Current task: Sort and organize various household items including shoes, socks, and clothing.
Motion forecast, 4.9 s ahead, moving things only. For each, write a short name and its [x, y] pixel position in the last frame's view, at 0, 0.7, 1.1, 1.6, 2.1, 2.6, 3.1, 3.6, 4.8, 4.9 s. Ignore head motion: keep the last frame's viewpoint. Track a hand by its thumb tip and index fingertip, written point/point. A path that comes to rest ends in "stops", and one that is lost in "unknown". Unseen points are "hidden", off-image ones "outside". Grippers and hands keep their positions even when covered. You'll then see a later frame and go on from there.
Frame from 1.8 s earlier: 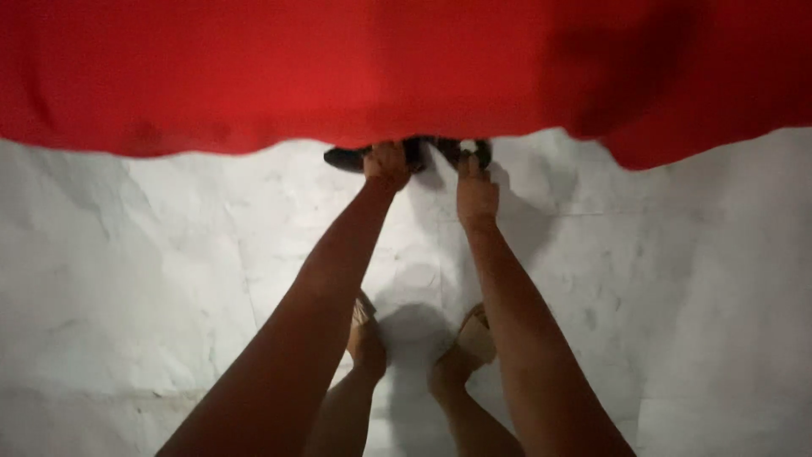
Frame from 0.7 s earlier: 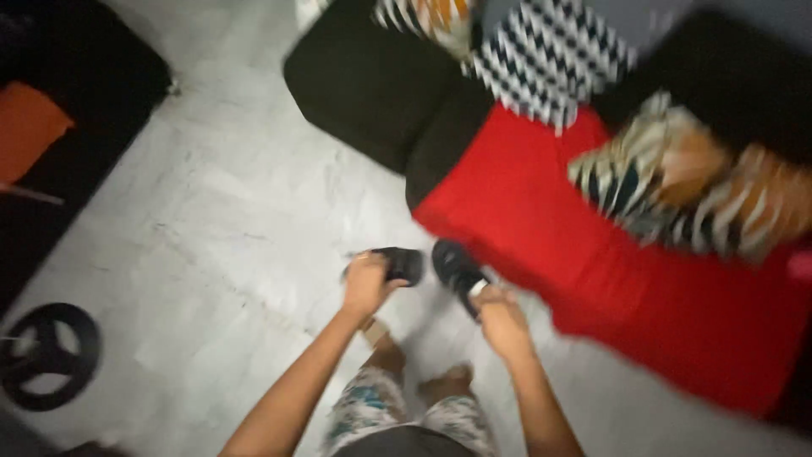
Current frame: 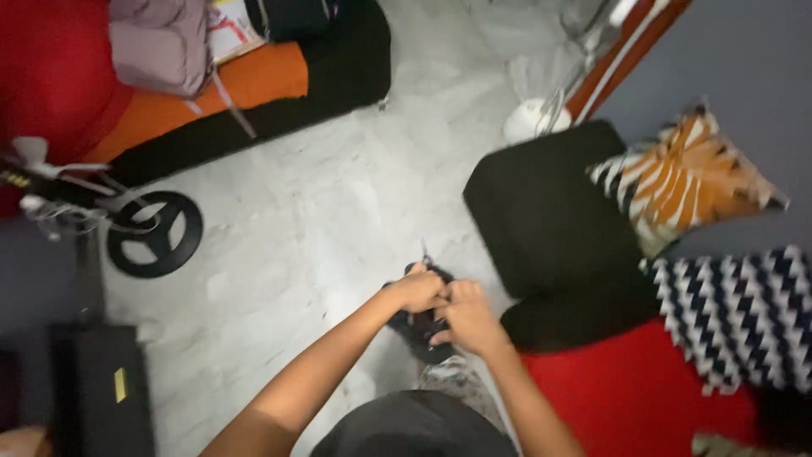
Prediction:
black lace-up shoe: [431, 289] [464, 97] outside outside outside outside outside outside outside hidden
black lace-up shoe: [417, 330] [439, 110] outside outside outside outside outside outside outside hidden
left hand: [446, 306]/[435, 305] [407, 119]/[403, 114] outside/[439, 15] outside outside outside outside outside outside outside
right hand: [436, 346]/[439, 318] [445, 125]/[457, 124] [454, 0]/[470, 4] outside outside outside outside outside outside outside

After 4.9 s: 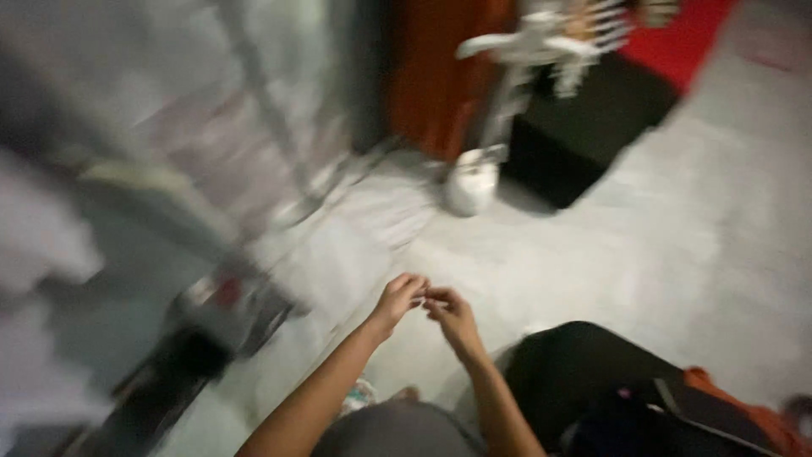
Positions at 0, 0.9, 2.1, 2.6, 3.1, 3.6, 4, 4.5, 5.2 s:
left hand: [420, 278]/[427, 283] [695, 168]/[692, 176] outside outside outside outside outside outside outside
right hand: [429, 304]/[426, 295] [702, 194]/[697, 193] outside outside outside outside outside outside outside

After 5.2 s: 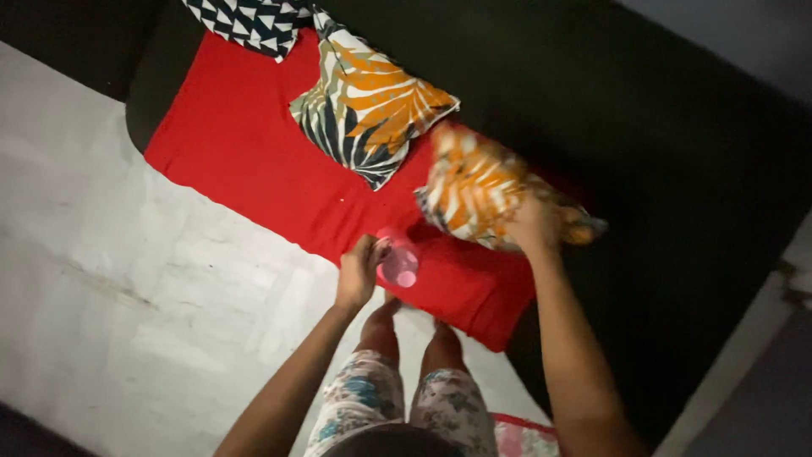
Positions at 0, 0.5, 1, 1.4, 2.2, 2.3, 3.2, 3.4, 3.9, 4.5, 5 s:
pink water bottle: [397, 259] [402, 267] [290, 297] [97, 310] outside outside outside outside outside outside outside
orange leaf-print pillow: [497, 193] [550, 193] [550, 193] hidden hidden hidden hidden hidden hidden hidden hidden
left hand: [384, 244]/[383, 249] [375, 255]/[378, 266] [200, 330]/[213, 317] [73, 361]/[82, 356] outside outside outside outside outside outside outside
right hand: [501, 220]/[525, 203] [438, 319]/[438, 243] [266, 340]/[252, 296] [50, 350]/[30, 297] outside outside outside outside outside outside outside

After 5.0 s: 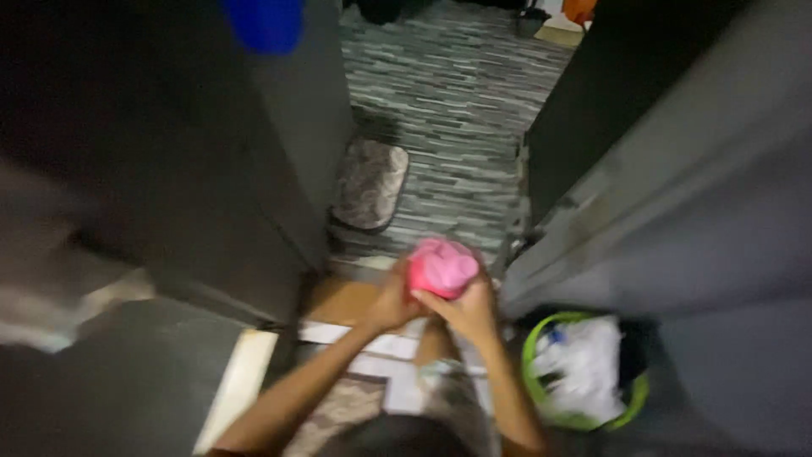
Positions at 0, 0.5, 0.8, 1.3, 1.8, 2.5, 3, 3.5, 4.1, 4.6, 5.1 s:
pink water bottle: [440, 269] [443, 1] outside outside outside outside hidden hidden hidden hidden hidden
left hand: [434, 311]/[419, 259] [450, 65]/[420, 37] outside outside outside outside/[335, 15] [457, 118]/[461, 148] [453, 263]/[454, 294] outside outside outside
right hand: [420, 302]/[452, 258] [438, 45]/[444, 1] outside outside outside outside [414, 92]/[392, 121] [440, 250]/[427, 283] outside outside outside

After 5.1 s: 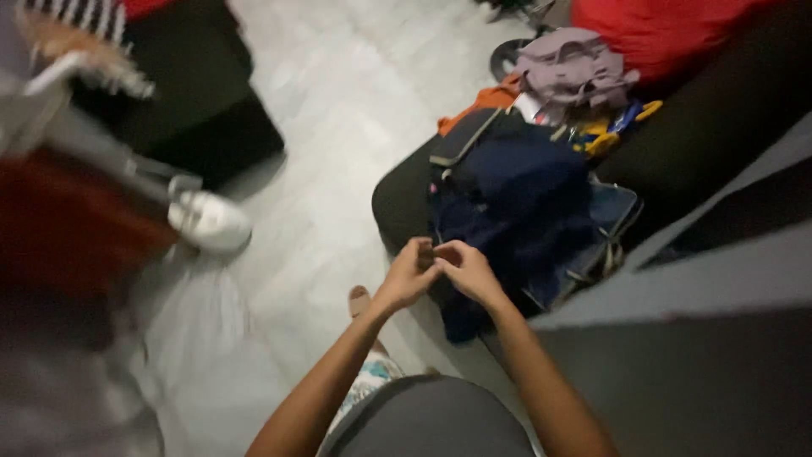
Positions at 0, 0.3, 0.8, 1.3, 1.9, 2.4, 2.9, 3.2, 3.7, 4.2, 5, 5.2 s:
navy blue shorts: [523, 190] [523, 190] [545, 168] [427, 76] [441, 75] [442, 66] [427, 56] [441, 139] [407, 110] [310, 191] [106, 414] outside
left hand: [440, 265]/[428, 241] [414, 197]/[414, 182] [425, 143]/[429, 145] [449, 75]/[453, 97] [434, 61]/[457, 58] [434, 37]/[466, 18] [463, 11]/outside [402, 110]/[410, 120] [401, 93]/[419, 92] [305, 182]/[353, 192] outside outside
right hand: [438, 262]/[438, 252] [486, 184]/[505, 185] [581, 153]/[585, 152] [386, 87]/[387, 88] [472, 51]/[491, 61] [465, 72]/[492, 67] [474, 54]/[501, 60] [409, 174]/[405, 175] [416, 103]/[428, 125] [302, 212]/[319, 243] outside outside

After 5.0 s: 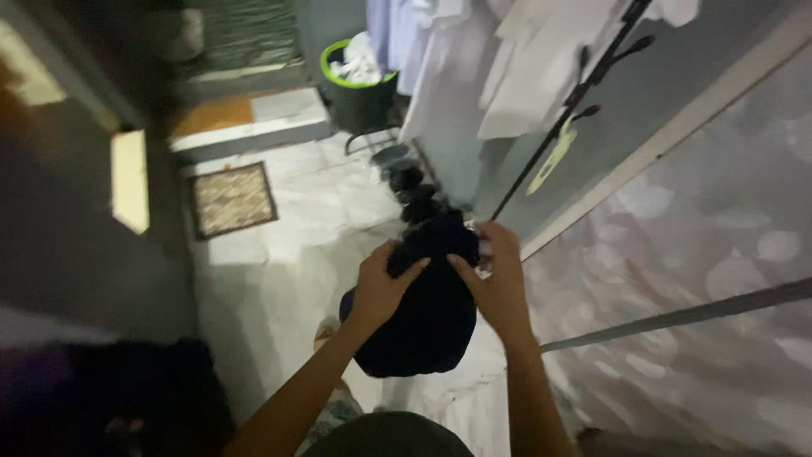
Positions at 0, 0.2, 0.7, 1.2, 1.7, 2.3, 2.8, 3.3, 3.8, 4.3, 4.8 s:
navy blue shorts: [419, 302] [423, 255] [434, 186] [478, 173] [484, 183] [567, 170] [550, 162] [551, 167] [551, 167] hidden hidden
left hand: [429, 262]/[411, 250] [427, 214]/[413, 207] [466, 137]/[459, 131] [526, 152]/[530, 138] [536, 133]/[546, 131] [633, 72]/[628, 66] [607, 76]/[600, 66] [482, 181]/[479, 157] [380, 223]/[379, 220] [253, 411]/[250, 400] outside
right hand: [452, 258]/[476, 226] [468, 213]/[475, 206] [500, 143]/[511, 130] [559, 148]/[554, 141] [544, 138]/[561, 115] [654, 69]/[664, 61] [629, 85]/[629, 78] [490, 176]/[489, 165] [398, 212]/[394, 211] [247, 380]/[241, 380] outside

